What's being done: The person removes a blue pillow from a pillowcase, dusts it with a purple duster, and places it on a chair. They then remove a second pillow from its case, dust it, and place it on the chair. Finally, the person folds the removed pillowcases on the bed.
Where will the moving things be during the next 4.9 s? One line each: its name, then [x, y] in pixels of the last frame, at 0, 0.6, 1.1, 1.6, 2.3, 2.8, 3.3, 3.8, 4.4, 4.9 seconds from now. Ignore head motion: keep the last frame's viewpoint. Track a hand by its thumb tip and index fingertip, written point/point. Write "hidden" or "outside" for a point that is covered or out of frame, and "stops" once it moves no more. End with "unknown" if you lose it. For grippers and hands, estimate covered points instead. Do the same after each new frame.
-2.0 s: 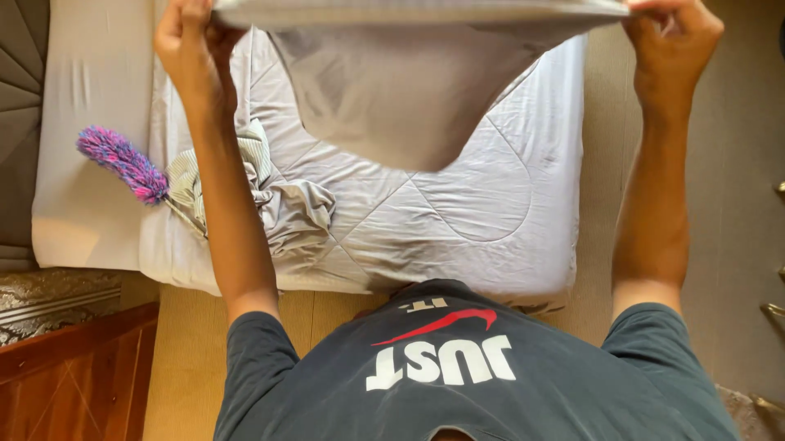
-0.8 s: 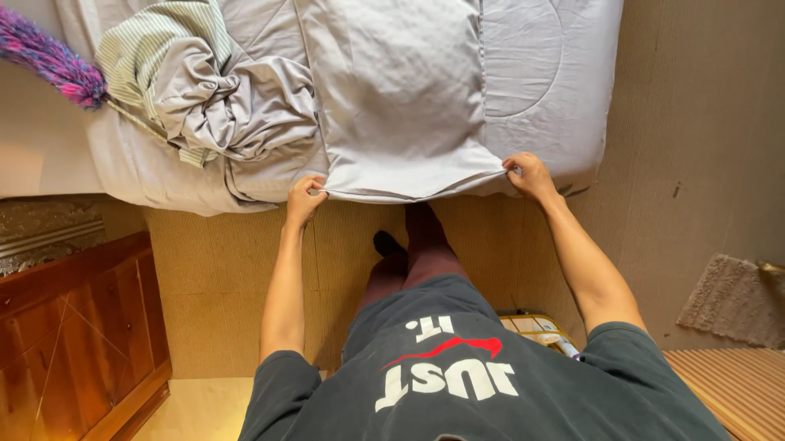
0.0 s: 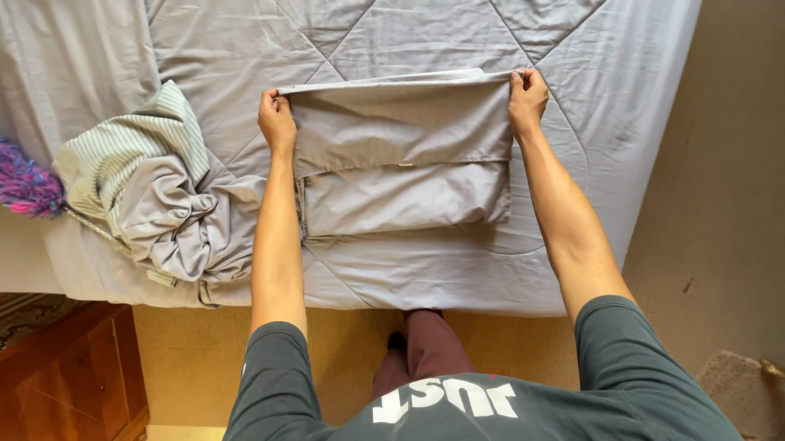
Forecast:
light grey pillowcase: [402, 156] [410, 136] [424, 151] [430, 178] [450, 93] [433, 123] [424, 159] [428, 155] [422, 144] [436, 145]
left hand: [279, 100]/[279, 94] [314, 195]/[316, 201] [354, 214]/[343, 202] [386, 119]/[376, 123] [345, 149]/[338, 140] [357, 179]/[347, 172] [342, 105]/[345, 114] [400, 137]/[397, 110] [403, 123]/[395, 100] [426, 163]/[416, 142]
right hand: [517, 71]/[516, 72] [508, 165]/[506, 178] [553, 178]/[546, 184] [454, 224]/[457, 217] [539, 142]/[539, 144] [495, 161]/[500, 162] [497, 92]/[504, 114] [409, 138]/[411, 113] [411, 121]/[414, 95] [428, 155]/[438, 130]

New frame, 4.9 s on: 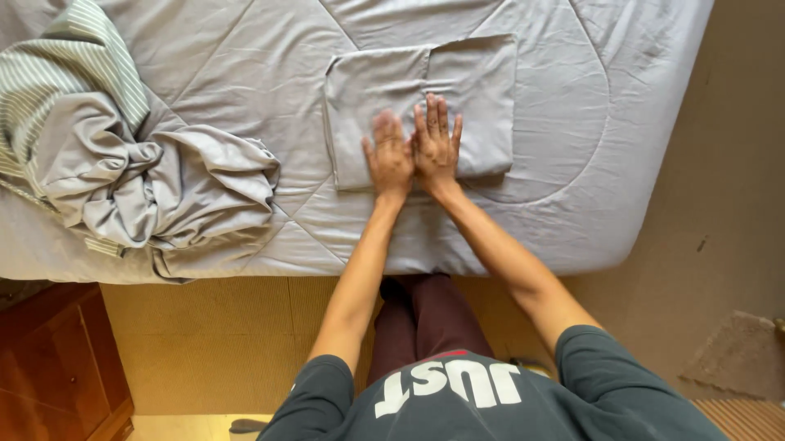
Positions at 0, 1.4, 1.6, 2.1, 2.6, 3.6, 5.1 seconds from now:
light grey pillowcase: [421, 113] [463, 163] [470, 144] [423, 87] [415, 114] [482, 85] [393, 95]
left hand: [409, 134]/[397, 109] [410, 102]/[400, 84] [408, 87]/[396, 50] [368, 144]/[346, 112] [357, 105]/[350, 101] [363, 130]/[354, 134] [365, 165]/[355, 150]
right hand: [412, 125]/[423, 95] [545, 147]/[544, 145] [561, 131]/[561, 130] [478, 135]/[486, 130] [476, 92]/[479, 93] [627, 112]/[635, 80] [443, 10]/[456, 6]

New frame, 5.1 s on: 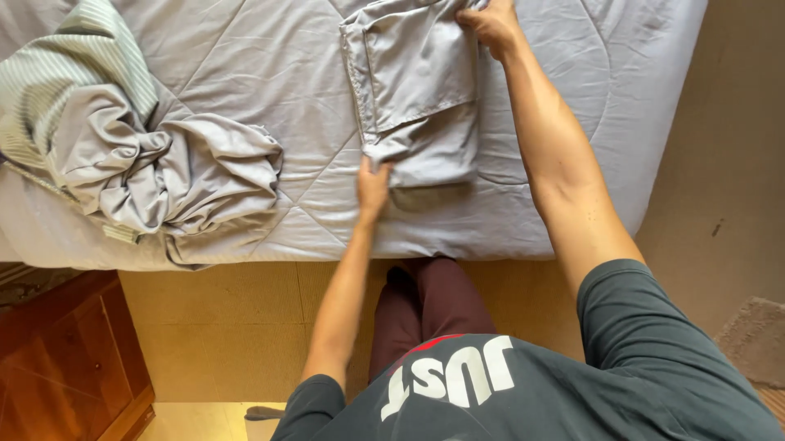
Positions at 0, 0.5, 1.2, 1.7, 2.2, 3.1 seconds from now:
light grey pillowcase: [415, 96] [373, 69] [400, 121] [475, 199] [633, 345] [756, 353]
left hand: [390, 162]/[380, 149] [282, 85]/[279, 88] [358, 174]/[335, 172] [377, 195]/[370, 191] [560, 260]/[556, 246] outside
right hand: [458, 14]/[469, 10] [471, 62]/[477, 74] [472, 133]/[478, 138] [588, 184]/[573, 186] [736, 409]/[705, 391] [726, 398]/[726, 390]

